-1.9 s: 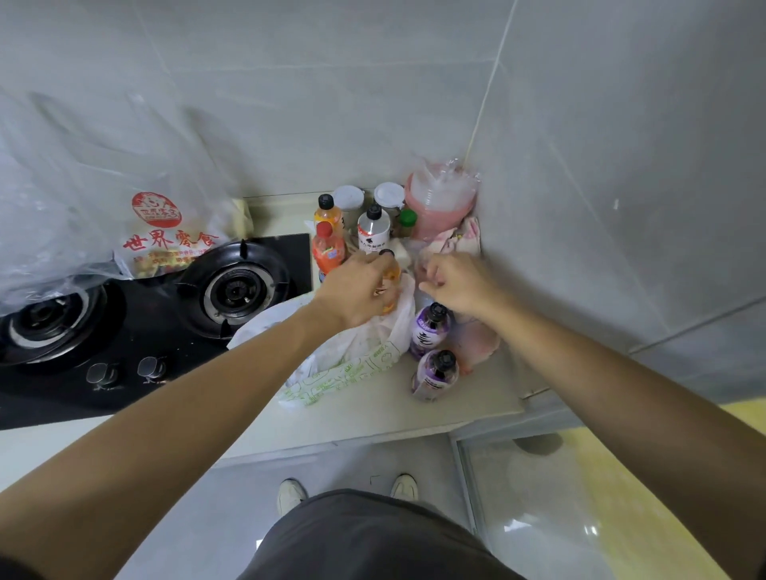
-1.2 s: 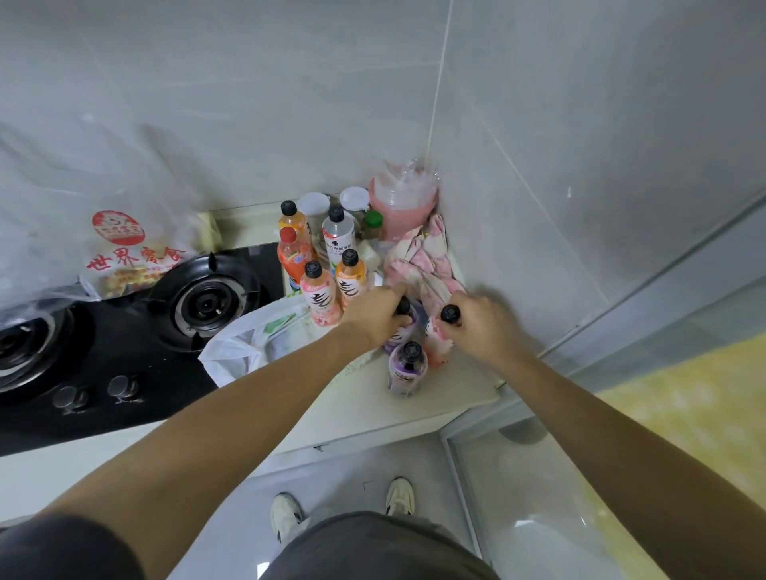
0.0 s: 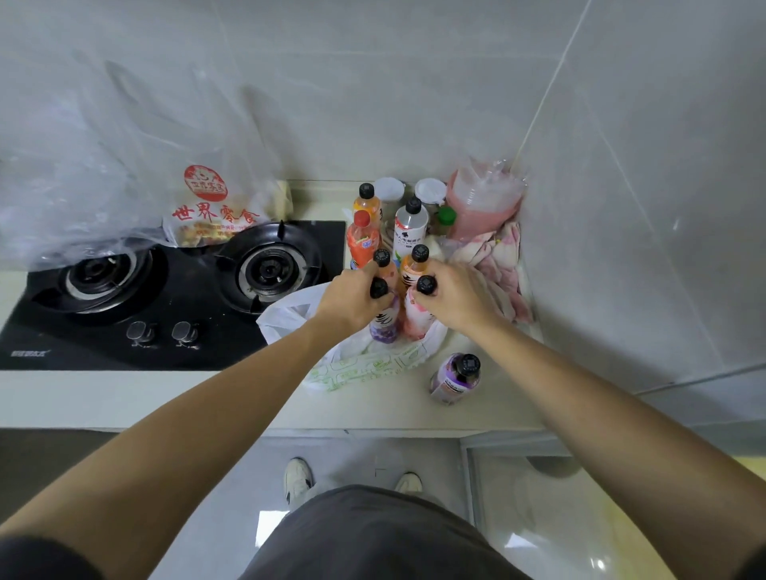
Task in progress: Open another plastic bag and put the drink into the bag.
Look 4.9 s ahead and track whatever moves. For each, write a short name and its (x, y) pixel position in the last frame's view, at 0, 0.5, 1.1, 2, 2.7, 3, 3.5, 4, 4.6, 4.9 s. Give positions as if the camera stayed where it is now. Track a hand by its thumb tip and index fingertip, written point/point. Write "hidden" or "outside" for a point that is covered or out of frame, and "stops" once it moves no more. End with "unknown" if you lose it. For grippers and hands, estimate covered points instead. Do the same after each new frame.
purple drink bottle with black cap: (383, 315) (393, 322) (395, 327) (391, 316) stops
purple drink bottle with black cap: (455, 378) (455, 378) (455, 378) (455, 378) (450, 365) (414, 344) (358, 335) (356, 338) (354, 330) (356, 331)
white-label drink bottle with black cap: (410, 227) (410, 227) (410, 227) (410, 227) (410, 225) (385, 215) (328, 248) (341, 294) stops
left hand: (390, 296)/(375, 280) (403, 305)/(390, 289) (405, 316)/(392, 297) (421, 235)/(414, 214) (417, 201)/(407, 193) (395, 175)/(383, 169) (341, 208)/(327, 201) (350, 277)/(341, 268) (345, 288)/(348, 271) (335, 297)/(339, 267)
right hand: (411, 289)/(420, 279) (425, 293)/(436, 289) (431, 304)/(438, 281) (444, 345)/(465, 336) (447, 346)/(467, 349) (408, 324)/(427, 325) (345, 314)/(367, 312) (347, 316)/(366, 310) (342, 310)/(360, 301) (349, 296)/(374, 303)

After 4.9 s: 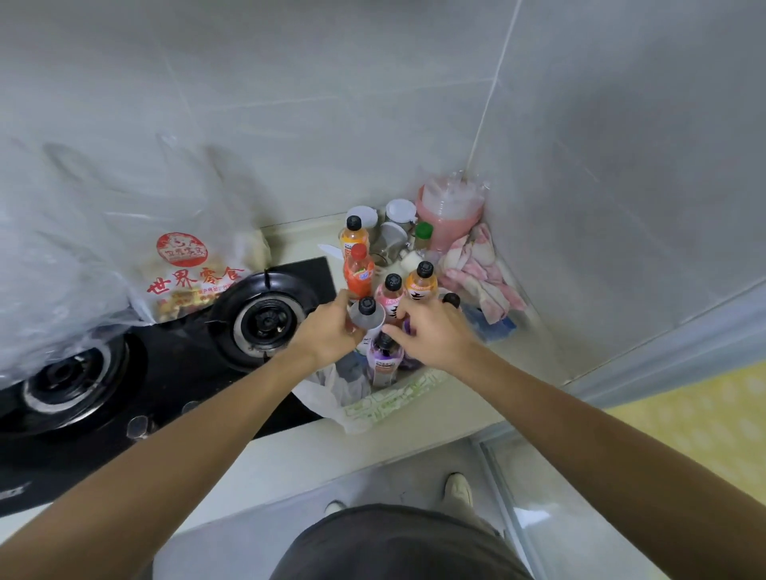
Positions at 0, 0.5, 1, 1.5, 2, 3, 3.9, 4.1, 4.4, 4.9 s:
white plastic bag with green print: (365, 392) (365, 392) (391, 386) (384, 390) (387, 394) (386, 393) (419, 393) (422, 388) (414, 381) (414, 381)
pink drink bottle with black cap: (391, 295) (391, 295) (391, 302) (388, 303) (390, 286) (390, 290) (433, 292) (436, 289) stops
orange soda bottle with black cap: (420, 283) (420, 283) (420, 289) (418, 293) (421, 301) (420, 305) (459, 309) (462, 307) stops
purple drink bottle with black cap: (424, 333) (424, 333) (418, 339) (413, 339) (423, 342) (420, 346) (461, 346) (465, 344) stops
pink drink bottle with black cap: (450, 304) (450, 304) (449, 318) (444, 317) (454, 322) (452, 328) (492, 331) stops
purple drink bottle with black cap: (384, 359) (384, 359) (383, 355) (379, 357) (387, 357) (385, 359) (428, 360) (432, 357) stops
white-label drink bottle with black cap: (366, 323) (368, 316) (360, 323) (357, 324) (381, 321) (374, 321) (418, 323) (421, 319) stops
left hand: (364, 329)/(357, 300) (375, 368)/(348, 314) (404, 372)/(359, 316) (391, 374)/(351, 317) (397, 379)/(369, 314) (402, 380)/(391, 351) (449, 378)/(415, 330) (435, 379)/(412, 320) (401, 334)/(392, 295) (373, 270)/(349, 246)
right hand: (384, 324)/(409, 325) (449, 259)/(440, 254) (462, 349)/(427, 284) (445, 352)/(425, 290) (456, 357)/(431, 304) (445, 355)/(439, 327) (480, 361)/(472, 324) (492, 355)/(479, 313) (523, 318)/(498, 288) (395, 246)/(377, 222)

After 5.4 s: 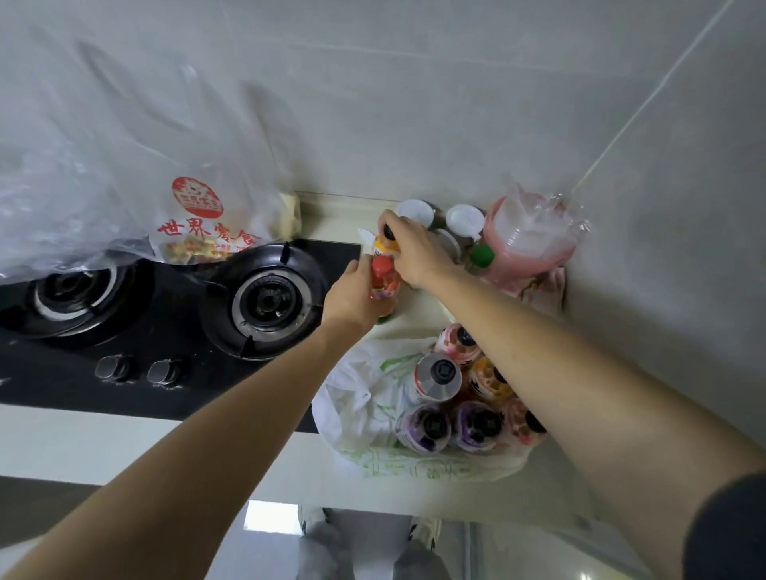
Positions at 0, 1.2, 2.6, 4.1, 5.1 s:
white plastic bag with green print: (395, 425) (395, 425) (413, 433) (455, 440) (429, 369)
pink drink bottle with black cap: (457, 343) (457, 343) (457, 343) (478, 378) (456, 307)
orange soda bottle with black cap: (488, 380) (488, 380) (488, 380) (517, 437) hidden
white-label drink bottle with black cap: (434, 378) (434, 378) (434, 378) (457, 424) (428, 341)
red-orange drink bottle with red cap: (383, 285) (376, 408) (376, 402) hidden hidden
orange juice bottle with black cap: (387, 248) (392, 351) (389, 358) (411, 389) (390, 309)
left hand: (395, 298)/(374, 272) (395, 419)/(358, 396) (361, 377)/(357, 380) (406, 253)/(414, 239) (376, 133)/(417, 107)
right hand: (398, 251)/(387, 237) (386, 357)/(389, 342) (539, 414)/(524, 408) (594, 285)/(590, 291) (528, 164)/(527, 177)

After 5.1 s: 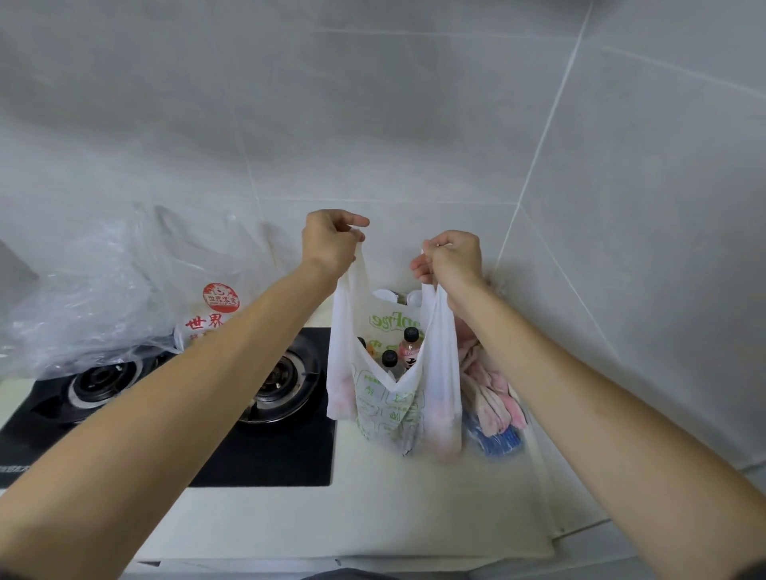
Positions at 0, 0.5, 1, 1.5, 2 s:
white plastic bag with green print: (393, 383) (386, 347) (392, 355) (395, 357) (394, 372)
pink drink bottle with black cap: (410, 347) (402, 318) (406, 324) (410, 331) (410, 331)
white-label drink bottle with black cap: (390, 365) (382, 330) (385, 334) stops
orange juice bottle with black cap: (363, 344) (365, 328) (368, 314) stops
left hand: (345, 240)/(365, 227) (349, 217)/(364, 206) (369, 225)/(382, 226) (372, 242)/(377, 219) (345, 268)/(332, 233)
right hand: (429, 250)/(428, 255) (423, 224)/(420, 230) (418, 247)/(416, 242) (420, 246)/(423, 238) (395, 277)/(399, 252)

